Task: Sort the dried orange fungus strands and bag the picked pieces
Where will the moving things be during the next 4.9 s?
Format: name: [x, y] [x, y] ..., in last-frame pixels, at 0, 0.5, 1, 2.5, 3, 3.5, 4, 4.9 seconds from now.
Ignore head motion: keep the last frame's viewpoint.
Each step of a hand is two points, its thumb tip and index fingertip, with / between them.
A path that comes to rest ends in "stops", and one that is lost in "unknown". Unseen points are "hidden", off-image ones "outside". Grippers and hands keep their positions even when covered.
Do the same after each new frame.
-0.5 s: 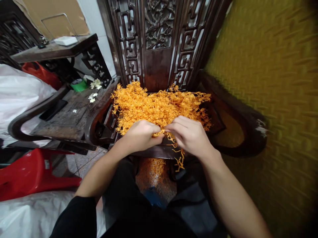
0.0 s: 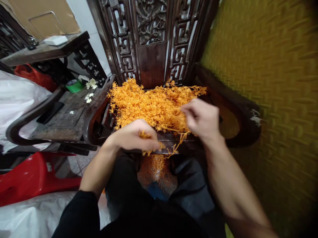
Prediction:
orange branching strand: [178, 138] [166, 137] [158, 126] [173, 130] [174, 145] [168, 135] [165, 135] [170, 141]
handful of small orange pieces: [145, 136] [146, 120] [144, 112] [140, 129] [150, 121] [157, 123] [150, 120] [153, 125]
left hand: [162, 143]/[153, 148] [153, 109]/[149, 113] [158, 108]/[151, 110] [155, 145]/[143, 133] [165, 124]/[155, 126] [165, 124]/[160, 130] [164, 122]/[155, 126] [168, 129]/[152, 133]
right hand: [181, 113]/[179, 116] [184, 106]/[183, 108] [180, 114]/[175, 105] [197, 108]/[197, 104] [174, 118]/[173, 111] [167, 118]/[174, 109] [169, 115]/[171, 110] [174, 104]/[172, 103]

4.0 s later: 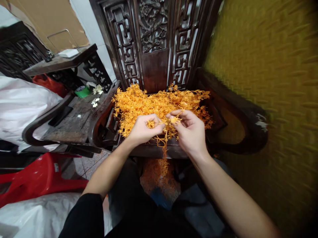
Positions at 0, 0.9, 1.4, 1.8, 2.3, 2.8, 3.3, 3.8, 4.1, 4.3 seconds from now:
orange branching strand: [166, 139] [170, 144] [169, 144] [169, 142] [169, 145] [183, 136] [215, 140] [196, 135] [185, 131] [179, 130]
handful of small orange pieces: [151, 124] [153, 129] [147, 117] [155, 124] [150, 126] [143, 128] [103, 130] [100, 189] hidden hidden
left hand: [165, 126]/[156, 130] [168, 133]/[152, 136] [161, 117]/[152, 119] [163, 123]/[164, 108] [166, 130]/[170, 122] [154, 125]/[153, 123] [113, 126]/[109, 124] [107, 182]/[103, 182] [97, 171]/[96, 172] [99, 150]/[101, 144]
right hand: [170, 120]/[171, 115] [174, 109]/[172, 108] [174, 120]/[167, 114] [173, 119]/[166, 112] [171, 123]/[165, 115] [187, 110]/[183, 114] [216, 99]/[202, 102] unknown

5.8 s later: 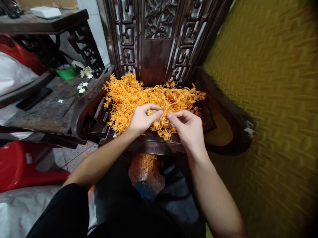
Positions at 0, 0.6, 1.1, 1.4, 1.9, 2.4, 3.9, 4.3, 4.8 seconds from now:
orange branching strand: [168, 111] [168, 121] [168, 121] [167, 121] [168, 124] [165, 121] [164, 119] [159, 115] [159, 126]
left hand: [163, 112]/[162, 110] [165, 113]/[164, 110] [174, 126]/[169, 109] [175, 118]/[169, 108] [169, 117]/[168, 113] [164, 106]/[161, 112] [171, 108]/[164, 121] [164, 107]/[157, 120] [164, 110]/[155, 123]
right hand: [167, 114]/[170, 117] [171, 114]/[169, 113] [168, 118]/[164, 112] [169, 119]/[163, 110] [167, 119]/[168, 122] [165, 120]/[166, 114] [167, 114]/[164, 123] [162, 118]/[165, 127] [157, 120]/[162, 131]

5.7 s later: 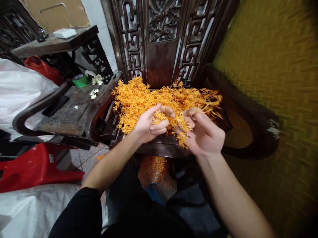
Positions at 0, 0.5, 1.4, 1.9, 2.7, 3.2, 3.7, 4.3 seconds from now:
orange branching strand: [191, 118] [209, 128] [215, 150] [220, 149] [205, 154] [210, 152] stops
handful of small orange pieces: [158, 118] [150, 120] [130, 124] [161, 124] hidden hidden hidden hidden
left hand: [162, 103]/[171, 112] [177, 116]/[173, 123] [155, 112]/[139, 120] [177, 127]/[170, 121] [170, 114]/[175, 113] [173, 114]/[172, 124] [163, 107]/[169, 105] [181, 128]/[173, 137]
right hand: [194, 113]/[190, 116] [180, 121]/[180, 120] [171, 119]/[173, 123] [173, 116]/[173, 117] [168, 118]/[171, 124] [170, 123]/[176, 130] [178, 116]/[178, 123] [181, 112]/[181, 120]

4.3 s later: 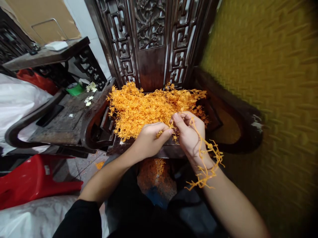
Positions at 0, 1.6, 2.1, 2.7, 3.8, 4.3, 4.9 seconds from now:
orange branching strand: [201, 151] [192, 141] [164, 179] hidden hidden hidden hidden
handful of small orange pieces: hidden [82, 170] [92, 192] hidden hidden hidden hidden
left hand: [172, 129]/[166, 138] [94, 162]/[88, 173] [101, 183]/[98, 183] [139, 130]/[137, 122] [135, 107]/[138, 106] [145, 102]/[146, 91] [144, 100]/[135, 83]
right hand: [171, 114]/[172, 121] [159, 160]/[163, 160] [175, 183]/[174, 181] [161, 162]/[160, 159] [170, 123]/[163, 118] [150, 98]/[149, 99] unknown

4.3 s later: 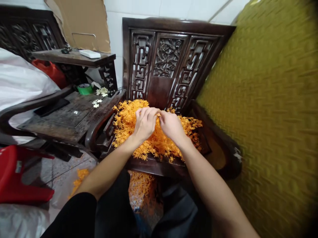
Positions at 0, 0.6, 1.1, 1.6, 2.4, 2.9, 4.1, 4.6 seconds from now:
bushy orange branching strand: [159, 120] outside [155, 109] [185, 124] [180, 126] [172, 141] [176, 159] [179, 165]
left hand: [155, 117]/[158, 108] [154, 115]/[150, 100] [155, 114]/[162, 114] [160, 115]/[166, 115] [159, 111]/[157, 115] [170, 124]/[163, 117] [170, 122]/[164, 124] [163, 115]/[157, 124]
right hand: [160, 115]/[157, 115] outside/[259, 12] [151, 133]/[150, 138] [173, 123]/[167, 134] [164, 132]/[163, 126] [167, 125]/[169, 119] [164, 126]/[168, 133] [161, 128]/[168, 136]

